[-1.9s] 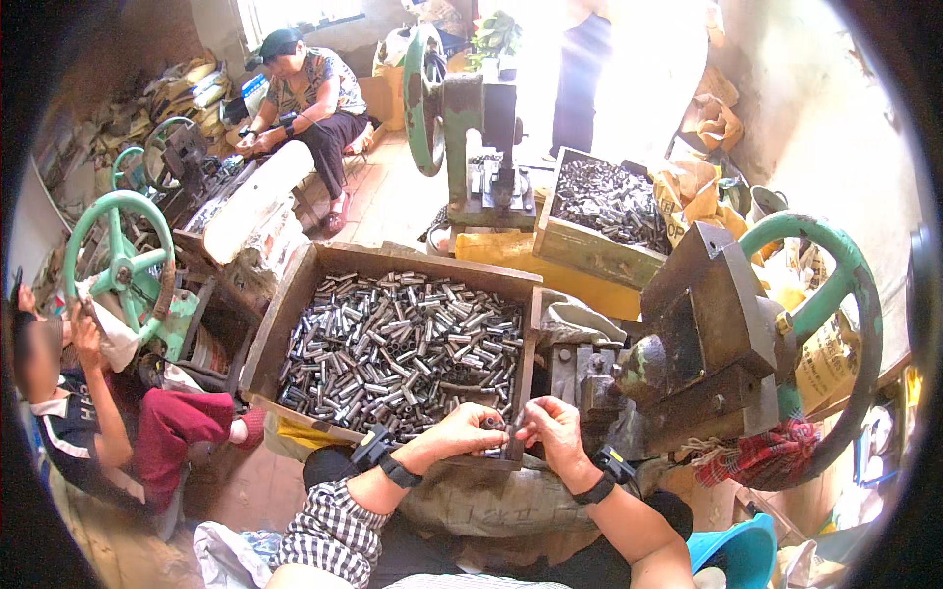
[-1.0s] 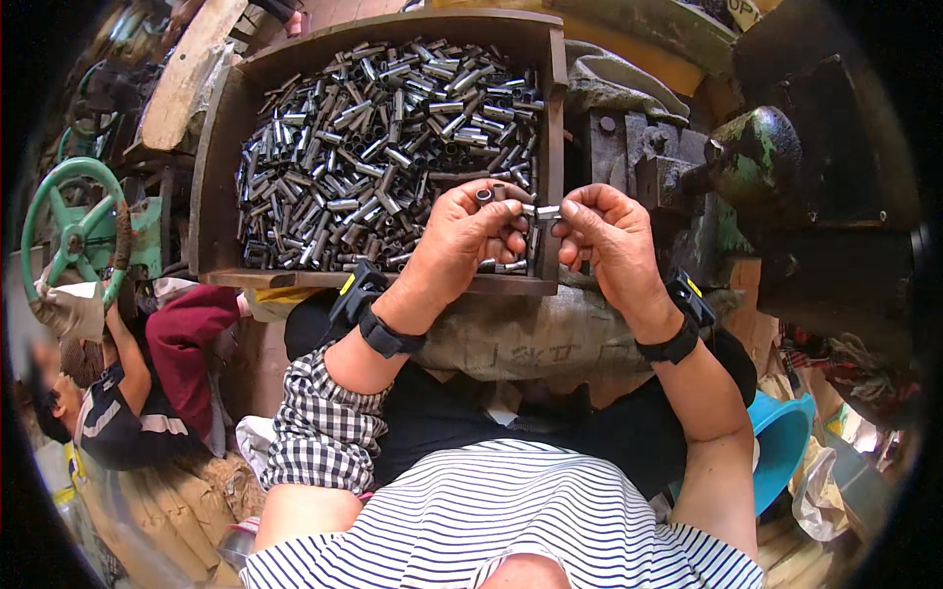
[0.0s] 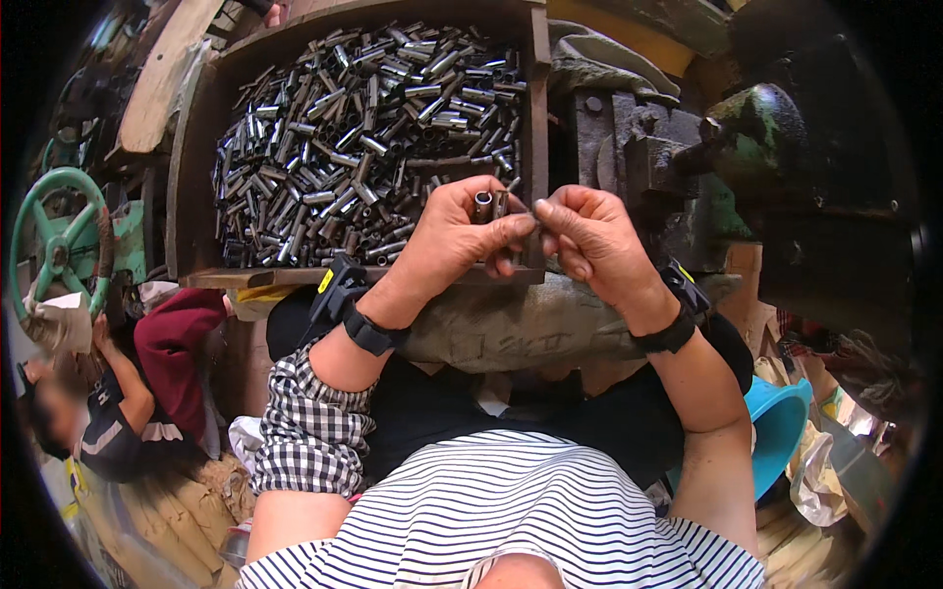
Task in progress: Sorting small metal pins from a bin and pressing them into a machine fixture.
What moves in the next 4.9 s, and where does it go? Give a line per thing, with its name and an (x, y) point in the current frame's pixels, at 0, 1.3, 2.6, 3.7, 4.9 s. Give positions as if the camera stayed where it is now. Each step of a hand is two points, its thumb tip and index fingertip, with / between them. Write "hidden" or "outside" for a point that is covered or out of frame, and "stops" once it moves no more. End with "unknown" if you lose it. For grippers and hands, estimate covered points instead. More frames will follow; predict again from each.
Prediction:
bunch of small metal pins and sleeves: (494, 203) (486, 179) (627, 152) (640, 167) (648, 179)
left hand: (529, 221)/(524, 213) (503, 180)/(505, 172) (647, 169)/(642, 163) (650, 179)/(651, 163) (655, 170)/(654, 166)
right hand: (550, 204)/(551, 220) (871, 356)/(883, 335) unknown

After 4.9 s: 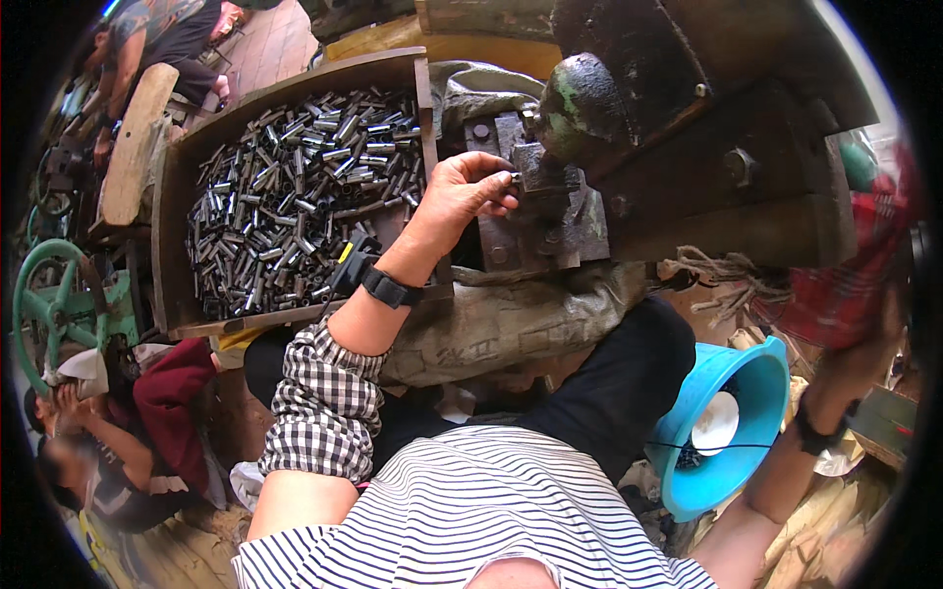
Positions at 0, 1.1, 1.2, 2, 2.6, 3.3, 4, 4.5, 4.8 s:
green press handwheel wrapped with red plaid cloth: (862, 228) (710, 287) stops
bunch of small metal pins and sleeves: hidden hidden hidden (413, 216) (424, 219) (429, 285) (357, 206) hidden hidden
small steel sleeve: hidden hidden hidden (434, 224) (435, 219) (435, 286) hidden hidden hidden
left hand: (516, 172)/(519, 169) (415, 238)/(407, 228) (415, 237)/(408, 228) (407, 216)/(414, 208) (411, 219)/(419, 210) (435, 302)/(442, 272) (369, 215)/(371, 205) (417, 254)/(405, 243) (396, 257)/(387, 240)
right hand: (877, 303)/(885, 283) (453, 229)/(449, 219) (448, 224)/(448, 214) (448, 216)/(447, 215) (452, 213)/(451, 211) (447, 279)/(448, 268) (415, 176)/(417, 175) (411, 177)/(411, 175) (402, 210)/(402, 202)

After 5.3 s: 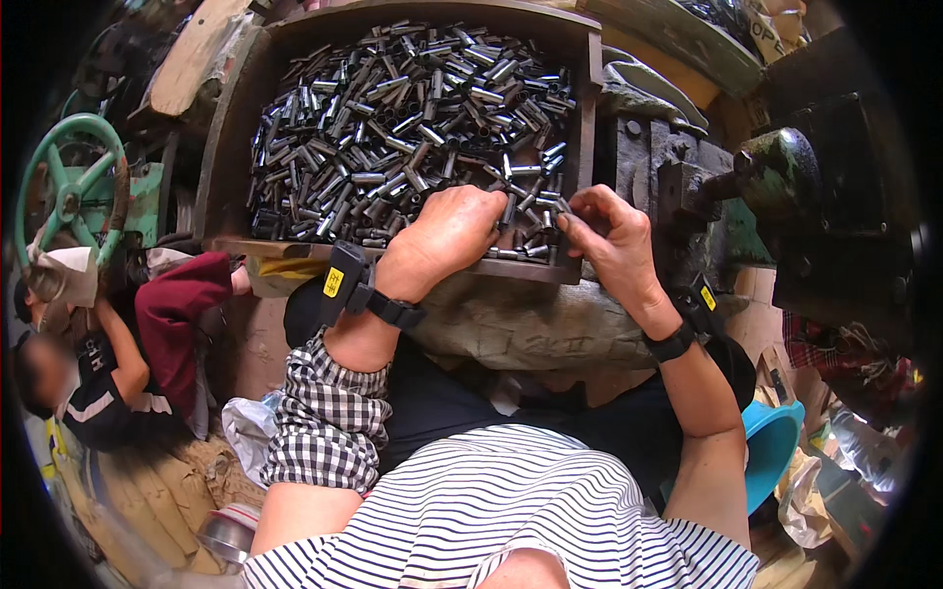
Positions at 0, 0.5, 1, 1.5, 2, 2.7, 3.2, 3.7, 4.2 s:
bunch of small metal pins and sleeves: hidden (511, 181) (514, 183) (515, 183) (511, 190) (536, 229) (481, 179) hidden hidden
left hand: (496, 230)/(486, 215) (528, 191)/(529, 194) (529, 189)/(539, 190) (533, 187)/(536, 191) (535, 186)/(536, 197) (531, 237)/(559, 198) (497, 196)/(504, 187) (520, 205)/(520, 193) (518, 203)/(518, 195)
right hand: (566, 217)/(575, 212) (568, 211)/(560, 208) (579, 202)/(571, 203) (580, 205)/(575, 203) (578, 208)/(581, 208) (551, 209)/(547, 203) (537, 169)/(531, 158) (583, 220)/(590, 212) (573, 227)/(582, 217)

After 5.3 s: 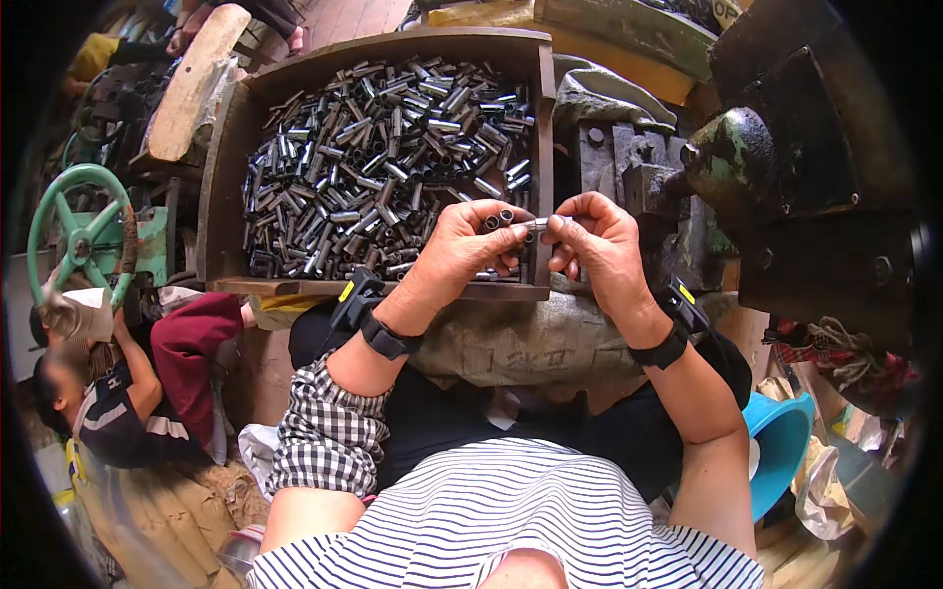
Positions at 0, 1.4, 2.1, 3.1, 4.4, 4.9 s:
green press handwheel wrapped with red plaid cloth: (840, 365) (840, 365) (909, 239) hidden hidden hidden
bunch of small metal pins and sleeves: (501, 221) (476, 206) (568, 190) (612, 186) (613, 193) (623, 206)
left hand: (522, 227)/(529, 220) (477, 206)/(480, 204) (580, 198)/(579, 189) (631, 200)/(628, 194) (634, 204)/(628, 194) (610, 201)/(616, 189)
right hand: (556, 220)/(559, 219) (792, 379)/(834, 337) (873, 375)/(893, 355) unknown

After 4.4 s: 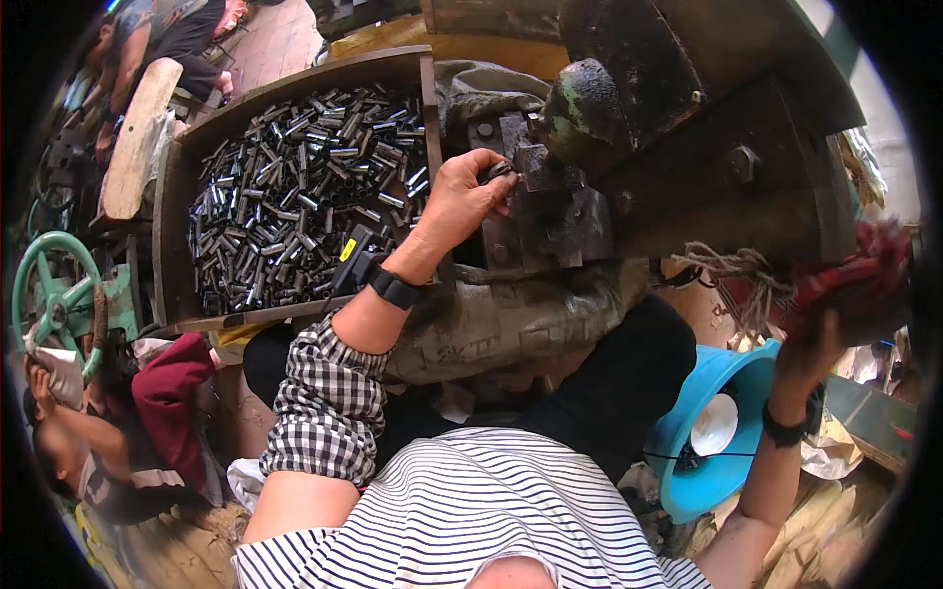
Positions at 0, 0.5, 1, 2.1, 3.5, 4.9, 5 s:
green press handwheel wrapped with red plaid cloth: (858, 265) (851, 240) (846, 220) (805, 215) (644, 267) stops
left hand: (516, 175)/(511, 168) (492, 178)/(500, 167) (499, 183)/(506, 176) (388, 218)/(387, 198) (398, 222)/(390, 218) (414, 217)/(421, 210) (415, 218)/(421, 210)

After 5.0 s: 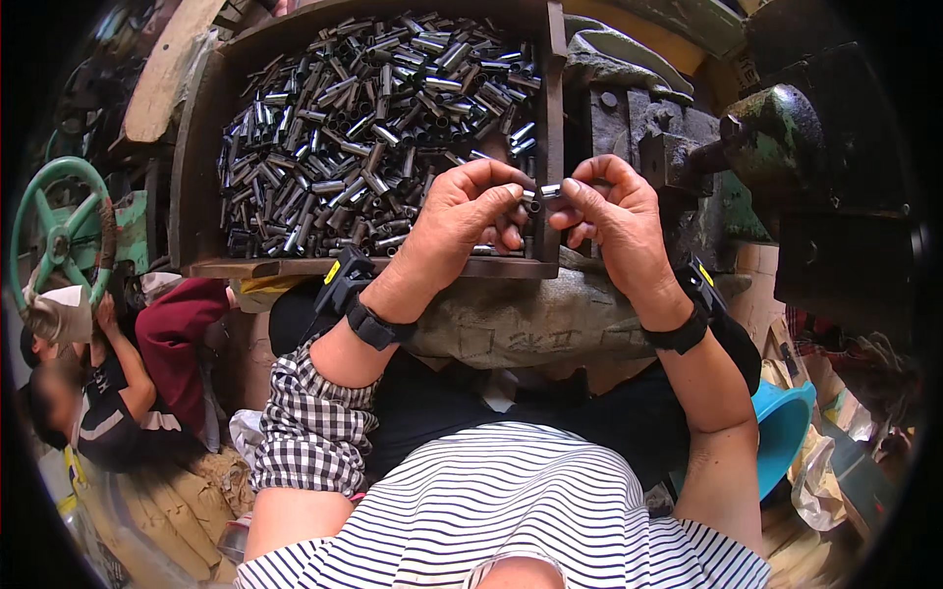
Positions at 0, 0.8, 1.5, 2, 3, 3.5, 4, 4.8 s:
bunch of small metal pins and sleeves: (526, 196) (543, 211) (446, 155) hidden hidden (488, 177) (495, 172) (531, 206)
small steel sleeve: hidden hidden hidden hidden (541, 188) (524, 205) (539, 188) (542, 203)
left hand: (515, 191)/(524, 183) (540, 224)/(543, 206) (458, 170)/(465, 156) (457, 177)/(466, 170) (490, 194)/(475, 179) (489, 180)/(502, 176) (504, 180)/(517, 173) (516, 213)/(537, 162)
right hand: (572, 184)/(570, 176) (570, 203)/(569, 204) (526, 141)/(526, 135) (533, 174)/(542, 158) (547, 197)/(552, 174) (544, 202)/(537, 191) (566, 175)/(568, 180) (562, 193)/(570, 200)

